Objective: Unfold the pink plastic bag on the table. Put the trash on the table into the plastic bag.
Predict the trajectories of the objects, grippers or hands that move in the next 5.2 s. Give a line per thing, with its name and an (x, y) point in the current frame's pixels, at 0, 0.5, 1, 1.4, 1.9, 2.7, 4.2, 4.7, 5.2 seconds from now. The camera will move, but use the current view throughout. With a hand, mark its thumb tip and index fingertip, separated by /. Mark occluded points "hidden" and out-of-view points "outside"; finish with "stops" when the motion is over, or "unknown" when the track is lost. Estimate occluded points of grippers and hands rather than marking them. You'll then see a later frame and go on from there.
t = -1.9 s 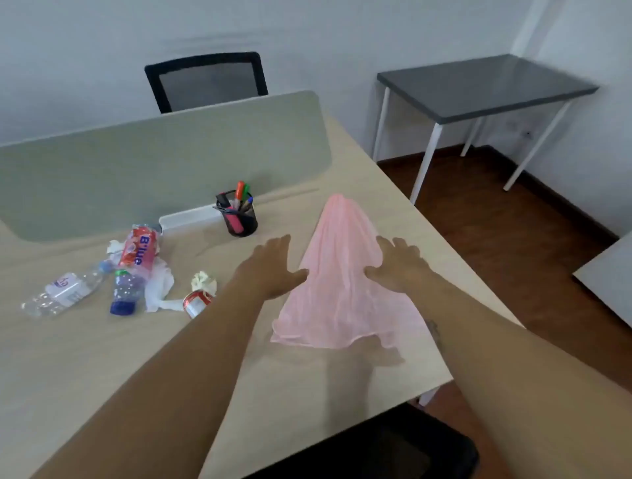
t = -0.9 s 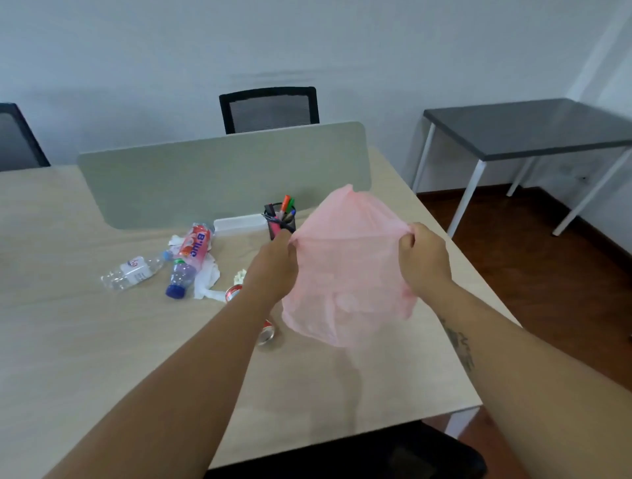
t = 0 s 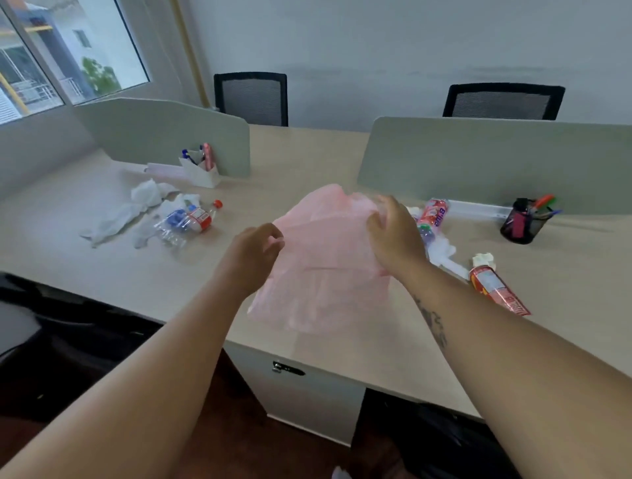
pink plastic bag: (324, 262) (281, 247) (275, 222) (267, 200) (272, 193) (308, 212) (296, 218) (299, 222) (303, 214)
left hand: (280, 241)/(279, 240) (294, 196)/(287, 207) (273, 206)/(275, 196) (241, 169)/(237, 152) (256, 140)/(259, 146) (295, 174)/(294, 170) (271, 184)/(278, 182) (278, 169)/(271, 175) (266, 180)/(260, 190)
right hand: (370, 212)/(373, 199) (279, 266)/(304, 232) (305, 203)/(303, 201) (325, 182)/(324, 179) (336, 171)/(336, 174) (360, 180)/(354, 179) (357, 213)/(357, 212) (359, 210)/(353, 211) (370, 204)/(369, 201)

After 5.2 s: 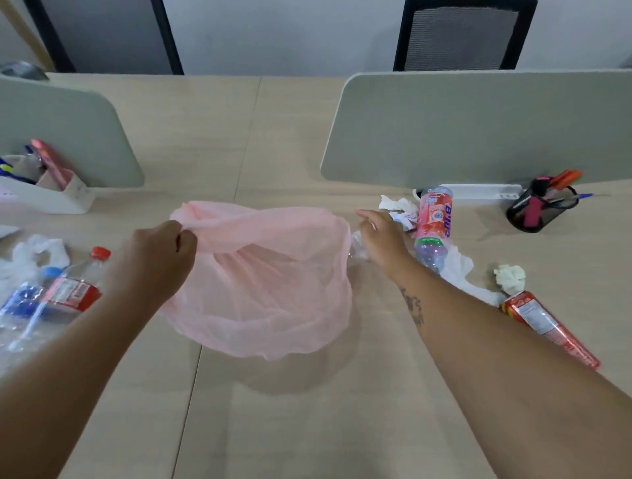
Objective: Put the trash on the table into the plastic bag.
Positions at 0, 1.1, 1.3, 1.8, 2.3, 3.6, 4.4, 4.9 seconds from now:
pink plastic bag: (265, 278) (305, 261) (305, 259) (319, 264) (313, 263) (317, 262) (304, 258) (314, 269)
small clear bottle with light blue cap: (357, 247) (295, 285) (300, 281) (308, 294) stops
bottle with pink label and dark blue cap: (433, 227) (433, 227) (433, 227) (435, 222) (376, 259) (313, 256) stops
small crumpled white paper scraps: (400, 211) (400, 211) (400, 211) (400, 211) (400, 211) (396, 211) (313, 238) (294, 259)
left hand: (178, 231)/(172, 253) (246, 229)/(237, 245) (252, 229)/(246, 247) (282, 229)/(275, 243) (284, 205)/(277, 223) (305, 213)/(307, 230) (274, 202)/(272, 221) (299, 218)/(293, 237)
right hand: (358, 224)/(352, 213) (289, 298)/(307, 272) (297, 280)/(313, 260) (416, 255)/(447, 230) (406, 305)/(402, 263) (388, 226)/(401, 195) (307, 245)/(313, 250) (384, 255)/(398, 224)

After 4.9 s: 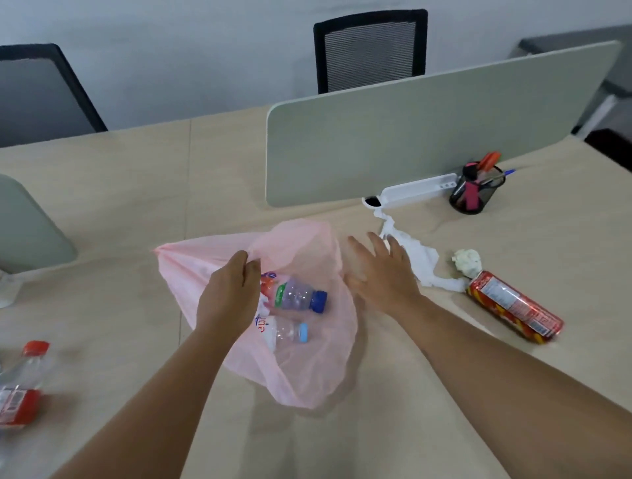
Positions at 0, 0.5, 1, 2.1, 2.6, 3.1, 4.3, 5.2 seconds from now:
pink plastic bag: (276, 306) (279, 299) (274, 304) (265, 311) (263, 302) (272, 296) (281, 302) (252, 315)
red drink can: (515, 306) (515, 306) (515, 306) (515, 306) (515, 306) (515, 306) (496, 318) (268, 294)
long white tissue strip: (417, 255) (410, 254) (393, 278) (281, 323) (250, 324) (309, 311) stops
left hand: (249, 258)/(247, 280) (262, 242)/(259, 259) (243, 250)/(240, 271) (216, 268)/(209, 291) (206, 263)/(197, 287) (293, 246)/(289, 263) (281, 255)/(279, 277) (182, 282)/(176, 311)
right hand: (345, 272)/(351, 237) (368, 246)/(381, 227) (350, 259)/(354, 271) (347, 316)/(361, 299) (254, 317)/(258, 289) (423, 273)/(435, 237) (460, 316)/(477, 273) (259, 315)/(262, 280)

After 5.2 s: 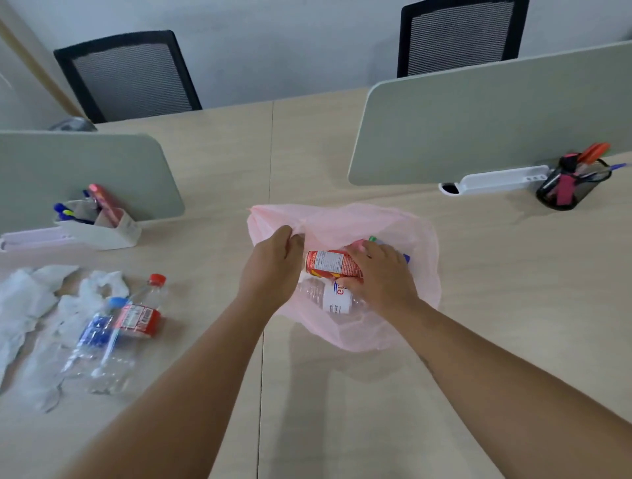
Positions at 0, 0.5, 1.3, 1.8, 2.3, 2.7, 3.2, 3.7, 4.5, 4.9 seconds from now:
pink plastic bag: (346, 272) (347, 272) (565, 261) outside outside (617, 330) stops
red drink can: (341, 265) (537, 265) (537, 265) (537, 265) hidden hidden hidden hidden hidden hidden
left hand: (293, 233)/(288, 257) (294, 233)/(292, 255) (486, 199)/(486, 222) (588, 256)/(587, 280) outside/(619, 321) (595, 428)/(629, 383) (600, 442)/(602, 398) (602, 442)/(601, 396) outside outside
right hand: (343, 277)/(346, 246) (436, 284)/(430, 287) outside outside outside outside outside outside outside outside

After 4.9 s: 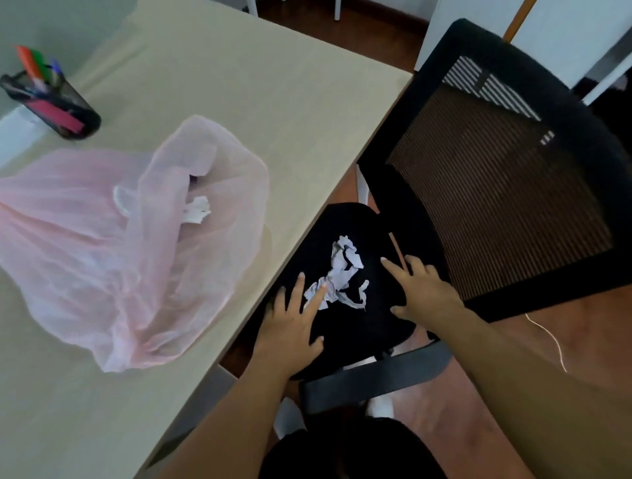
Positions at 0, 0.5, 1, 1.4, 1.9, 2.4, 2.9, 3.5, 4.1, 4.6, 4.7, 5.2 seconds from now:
pink plastic bag: (133, 247) (133, 247) (133, 247) (133, 247) (133, 247) (133, 247) (133, 247) (133, 247) (133, 247) (133, 247) (115, 252) (101, 254)
crumpled white paper: (326, 289) (326, 289) (331, 292) (333, 294) (327, 288) (318, 294) (343, 251) (226, 242) (162, 252) (112, 293) stops
crumpled white paper: (345, 257) (345, 257) (348, 258) (362, 266) (374, 268) (379, 278) (394, 218) (250, 178) (213, 206) (193, 220) stops
left hand: (326, 334)/(324, 280) (335, 316)/(335, 266) (333, 303)/(325, 264) (329, 289)/(329, 272) (347, 295)/(324, 259) (328, 292)/(320, 287) (347, 255)/(340, 251) (236, 250)/(213, 248) (168, 265)/(108, 236) (51, 286)/(33, 285) (15, 284)/(28, 293) outside
right hand: (391, 308)/(385, 253) (359, 316)/(359, 279) (365, 266)/(356, 249) (363, 275)/(359, 259) (354, 270)/(369, 252) (376, 281)/(372, 269) (401, 224)/(394, 207) (238, 186)/(218, 165) (185, 194)/(220, 167) (160, 299)/(160, 242) (154, 290)/(154, 246) (123, 286)/(136, 244)

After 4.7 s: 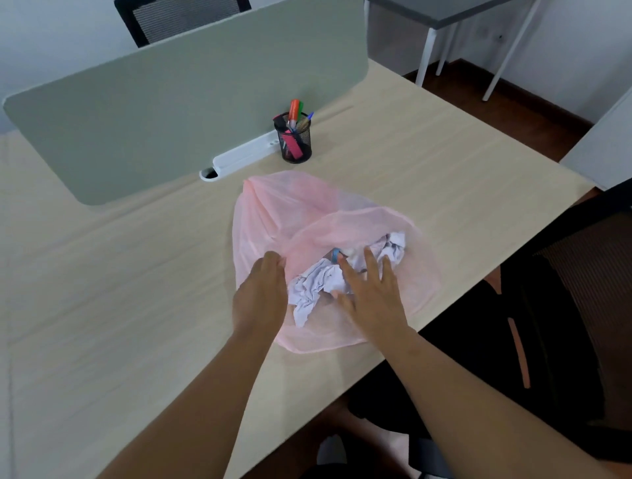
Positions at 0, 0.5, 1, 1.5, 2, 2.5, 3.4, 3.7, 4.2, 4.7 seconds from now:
pink plastic bag: (321, 259) (318, 257) (317, 261) (317, 261) (317, 261) (317, 261) (317, 261) (317, 261) (280, 215) (81, 266)
black mesh office chair: (523, 346) (523, 346) (523, 346) (556, 338) (562, 350) (547, 367) (524, 410) (524, 410) (524, 410) hidden
left hand: (276, 261)/(272, 269) (274, 254)/(266, 258) (333, 272)/(314, 265) (405, 349)/(380, 303) (397, 348)/(383, 312) (391, 349)/(383, 312) (331, 318)/(318, 285) (264, 304)/(241, 290) (136, 206)/(155, 218) outside
right hand: (335, 297)/(343, 263) (335, 289)/(340, 258) outside outside outside outside (447, 318)/(473, 280) (415, 273)/(439, 247) (384, 153)/(377, 159) (81, 116)/(131, 141)

